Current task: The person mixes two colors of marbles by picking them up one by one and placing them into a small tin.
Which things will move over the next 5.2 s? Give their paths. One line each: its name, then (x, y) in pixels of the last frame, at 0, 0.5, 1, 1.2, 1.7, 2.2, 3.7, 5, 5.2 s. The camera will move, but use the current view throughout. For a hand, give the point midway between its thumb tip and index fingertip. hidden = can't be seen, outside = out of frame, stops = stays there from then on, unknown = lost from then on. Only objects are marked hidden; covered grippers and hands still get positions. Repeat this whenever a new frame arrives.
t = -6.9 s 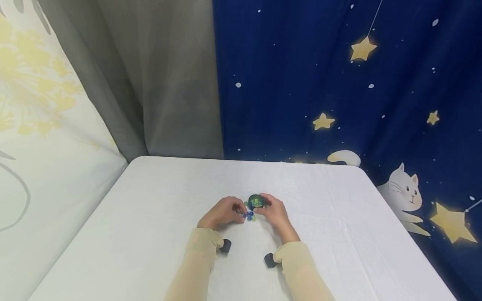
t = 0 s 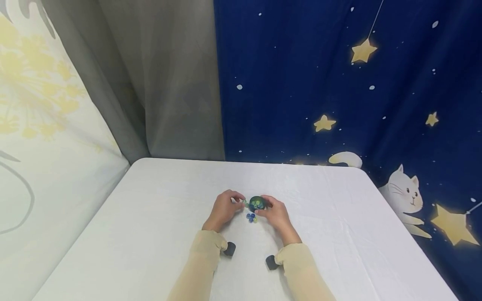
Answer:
left hand: (240, 203) (242, 200) (244, 198) (244, 196) (247, 195) (248, 196) (243, 201) (243, 207) (243, 207)

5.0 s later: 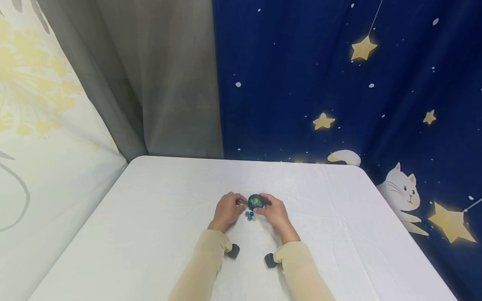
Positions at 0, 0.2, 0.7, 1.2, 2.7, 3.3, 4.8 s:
green glass marble: (246, 203) (246, 203) (246, 202) (246, 200) (249, 192) hidden hidden
left hand: (241, 206) (241, 206) (242, 204) (241, 200) (245, 193) (246, 193) (242, 210)

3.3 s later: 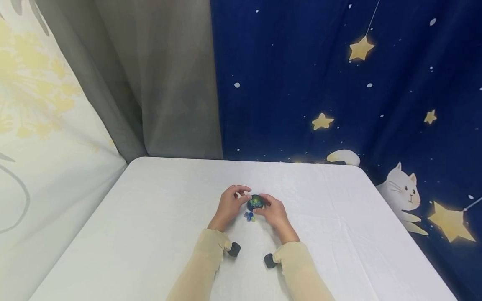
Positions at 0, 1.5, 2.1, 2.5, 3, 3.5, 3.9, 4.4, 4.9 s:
blue glass marble: (246, 214) (246, 214) (246, 214) (246, 214) (247, 214) (246, 212) (244, 208) (244, 204) (244, 200)
left hand: (246, 193) (242, 210) (242, 214) (242, 215) (242, 215) (242, 214) (240, 210) (239, 207) (240, 202)

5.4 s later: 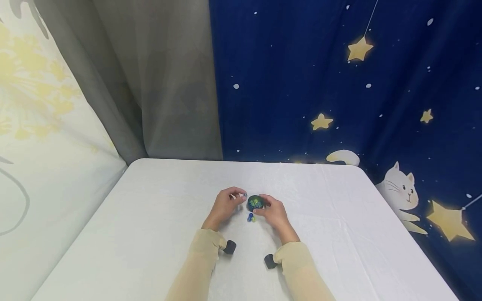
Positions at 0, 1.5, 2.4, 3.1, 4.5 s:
left hand: (241, 196) (245, 194) (241, 204) (243, 216) (244, 219)

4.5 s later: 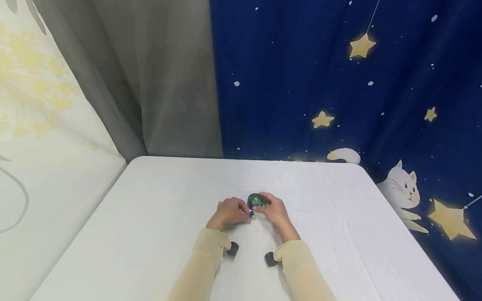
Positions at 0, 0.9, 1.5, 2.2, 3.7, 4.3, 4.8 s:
blue glass marble: (249, 216) (249, 216) (247, 212) (246, 203) (249, 189) hidden hidden
left hand: (245, 218) (244, 217) (242, 214) (241, 203) (244, 190) (244, 192) (242, 197)

